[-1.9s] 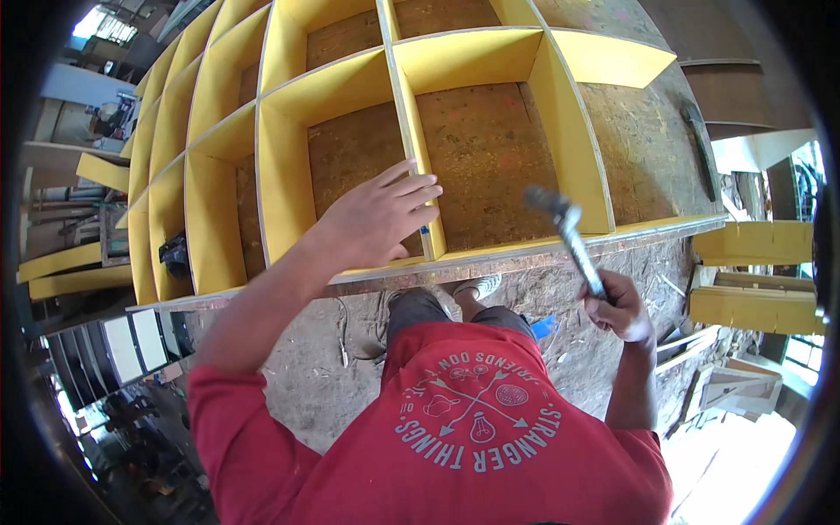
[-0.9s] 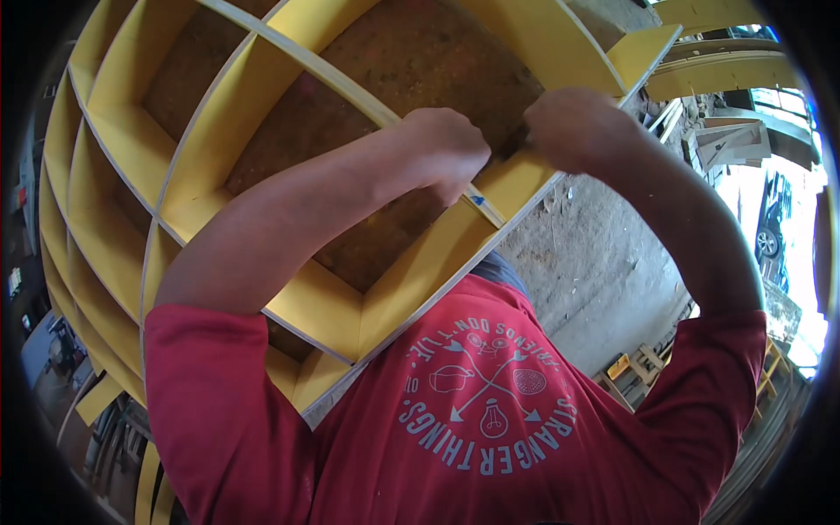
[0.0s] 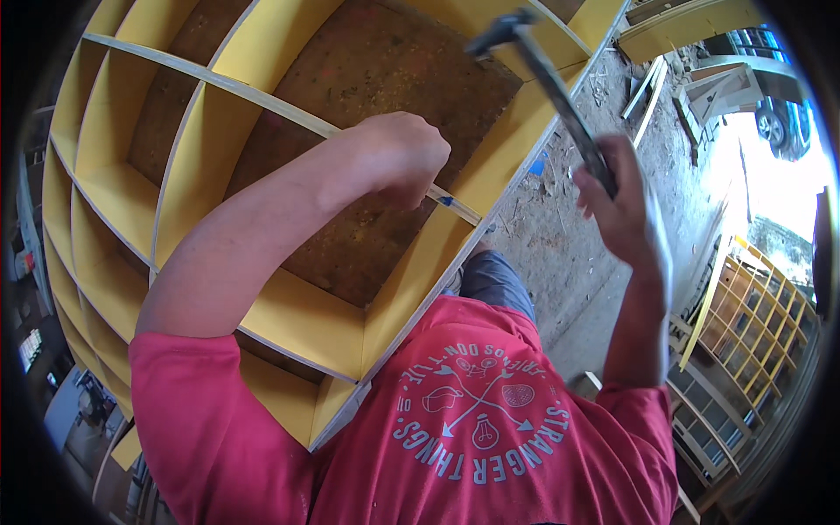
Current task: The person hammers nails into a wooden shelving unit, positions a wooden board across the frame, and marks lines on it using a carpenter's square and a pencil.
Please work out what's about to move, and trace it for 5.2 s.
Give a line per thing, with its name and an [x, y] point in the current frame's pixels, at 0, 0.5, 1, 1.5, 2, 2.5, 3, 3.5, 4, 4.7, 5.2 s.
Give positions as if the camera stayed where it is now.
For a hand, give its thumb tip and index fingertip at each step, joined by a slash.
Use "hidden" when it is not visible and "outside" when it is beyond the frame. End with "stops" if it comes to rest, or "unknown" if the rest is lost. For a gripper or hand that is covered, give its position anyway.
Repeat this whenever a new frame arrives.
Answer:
ball-peen hammer: [549, 81] [521, 232] [472, 267] [458, 243] [447, 244] [478, 275] [479, 253] [448, 252] [489, 256] [500, 242] [584, 171]
left hand: [398, 184]/[398, 179] [376, 175]/[389, 169] [387, 172]/[392, 153] [382, 163]/[376, 140] [388, 165]/[383, 140] [389, 165]/[385, 140] [384, 168]/[378, 145] [388, 169]/[383, 147] [382, 165]/[377, 142] [392, 179]/[411, 170] [407, 198]/[410, 187]
right hand: [575, 177]/[582, 158] [498, 264]/[485, 269] [435, 285]/[418, 283] [425, 273]/[413, 272] [437, 277]/[422, 277] [421, 274]/[411, 269] [437, 280]/[425, 278] [451, 282]/[432, 287] [448, 273]/[435, 272] [479, 278]/[473, 286] [559, 202]/[555, 215]

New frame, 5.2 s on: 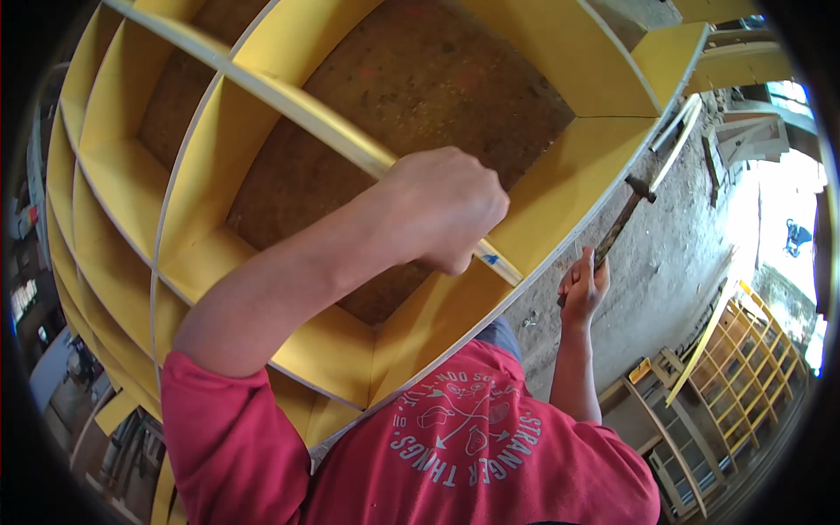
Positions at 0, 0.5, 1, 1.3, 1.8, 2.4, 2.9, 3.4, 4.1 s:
ball-peen hammer: [621, 220] [745, 126] outside outside outside [608, 107] [350, 269] [387, 252] [376, 261]
left hand: [445, 239]/[449, 225] [484, 211]/[486, 173] [619, 51]/[613, 36] [617, 68]/[604, 50] [635, 49]/[633, 34] [321, 394]/[317, 389] [247, 397]/[243, 389] [261, 367]/[253, 356] [258, 370]/[244, 359]
right hand: [591, 249]/[584, 260] [715, 144]/[703, 134] [691, 22]/[673, 16] [692, 23]/[675, 16] [671, 11]/[657, 9] [550, 198]/[538, 177] [382, 319]/[389, 294] [401, 303]/[404, 281] [383, 315]/[388, 300]

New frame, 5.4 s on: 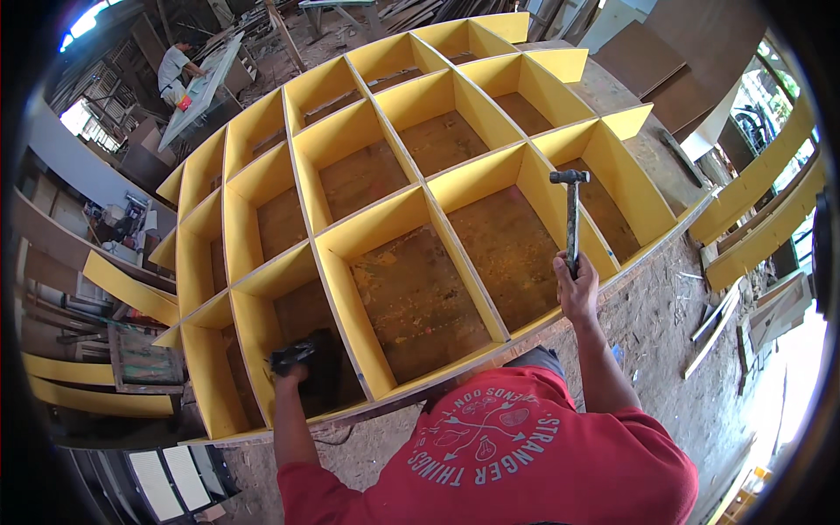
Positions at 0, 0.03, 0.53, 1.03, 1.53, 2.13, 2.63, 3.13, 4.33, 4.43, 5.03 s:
ball-peen hammer: [572, 219] [570, 218] [573, 220] [571, 222] [663, 236] [701, 246] [698, 270] [692, 277] [684, 291] stops
small metal nail: hidden hidden hidden hidden [645, 288] [681, 277] [687, 238] [689, 207] [682, 246] stops
left hand: [301, 354]/[298, 348] [295, 357]/[292, 351] [301, 356]/[298, 349] [349, 338]/[345, 331] [647, 276]/[644, 280] [684, 275]/[679, 271] [687, 222]/[684, 219] [687, 208]/[682, 204] [680, 242]/[678, 239] stops
right hand: [559, 259]/[561, 262] [556, 258]/[558, 261] [559, 261]/[562, 264] [559, 268]/[561, 269] [657, 289]/[660, 276] [688, 283]/[689, 280] [686, 293]/[683, 296] [683, 301]/[691, 298] [672, 312]/[674, 308] [671, 311]/[671, 307] [667, 291]/[659, 290]

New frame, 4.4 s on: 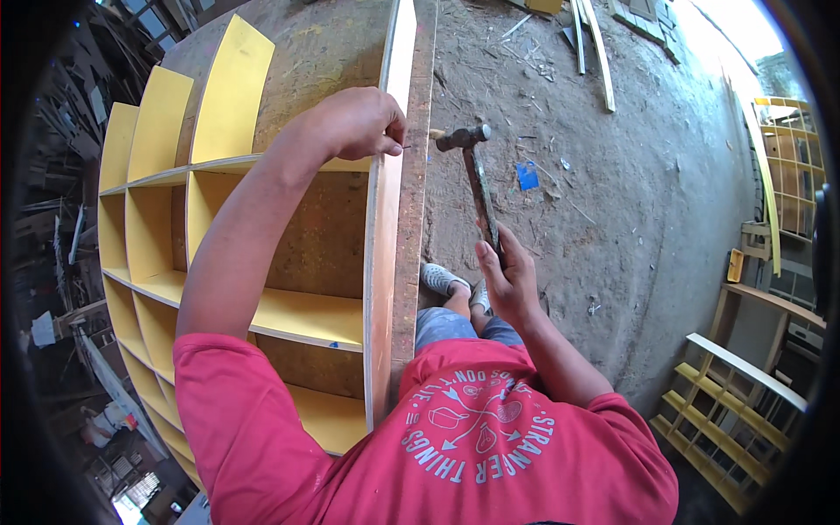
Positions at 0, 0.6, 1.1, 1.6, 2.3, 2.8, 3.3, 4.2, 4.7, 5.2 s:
ball-peen hammer: [478, 184] [472, 186] [464, 196] [443, 191] [480, 196] [456, 190] [519, 220] [482, 202] [461, 204] [461, 192]
left hand: [394, 151]/[390, 144] [389, 149]/[383, 145] [385, 151]/[380, 146] [391, 148]/[392, 131] [355, 160]/[344, 154] [346, 147]/[345, 144] [359, 151]/[336, 145] [356, 143]/[343, 142] [362, 144]/[342, 139] [352, 143]/[343, 141]
right hand: [484, 245]/[484, 225] [452, 227]/[442, 233] [442, 239]/[430, 244] [426, 238]/[423, 247] [464, 233]/[454, 240] [447, 230]/[436, 239] [478, 233]/[461, 235] [448, 232]/[434, 238] [438, 235]/[425, 237] [441, 230]/[427, 236]

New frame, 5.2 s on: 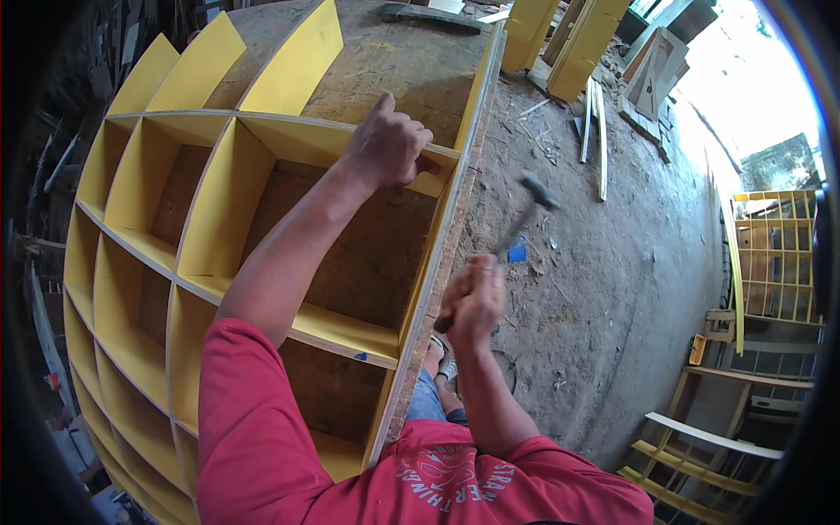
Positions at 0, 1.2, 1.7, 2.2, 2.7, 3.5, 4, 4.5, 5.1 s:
ball-peen hammer: [518, 226] [489, 225] [519, 232] [531, 225] [471, 218] [520, 170] [550, 32] [411, 11] [407, 21]
left hand: [418, 155]/[411, 149] [426, 163]/[406, 147] [430, 161]/[414, 146] [412, 154]/[405, 145] [419, 161]/[405, 149] [401, 114]/[397, 110] [385, 98]/[385, 99] [382, 116]/[378, 109] [384, 206]/[371, 202]
right hand: [492, 258]/[475, 263] [469, 264]/[457, 278] [486, 259]/[471, 267] [484, 252]/[471, 262] [449, 258]/[440, 263] [548, 207]/[556, 195] [556, 78]/[537, 83] [439, 29]/[427, 38] [437, 46]/[429, 47]

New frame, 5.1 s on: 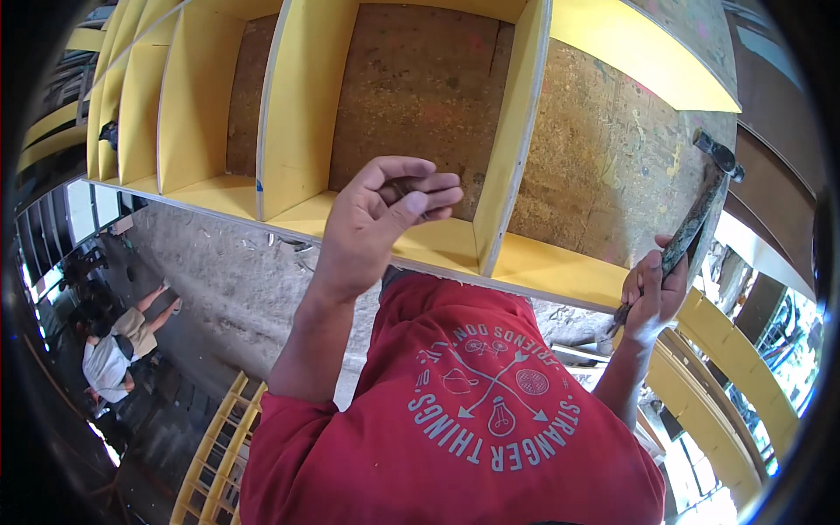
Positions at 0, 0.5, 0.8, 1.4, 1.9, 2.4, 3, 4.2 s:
ball-peen hammer: [696, 217] [600, 197] [565, 146] [563, 172] [486, 365] [364, 305] [496, 320] [507, 264]
small metal nail: [398, 190] [528, 237] [491, 208] [450, 212] [420, 262] [425, 254] hidden hidden
left hand: [420, 191]/[430, 171] [531, 247]/[549, 225] [488, 218]/[505, 184] [439, 232]/[455, 225] [422, 270]/[428, 265] [422, 263]/[427, 251] [447, 278]/[449, 273] [489, 217]/[473, 183]
right hand: [656, 252]/[659, 237] [524, 263]/[558, 245] [500, 240]/[532, 211] [447, 234]/[484, 227] [436, 369]/[433, 352] [432, 278]/[417, 270] [489, 356]/[508, 347] [533, 276]/[524, 260]

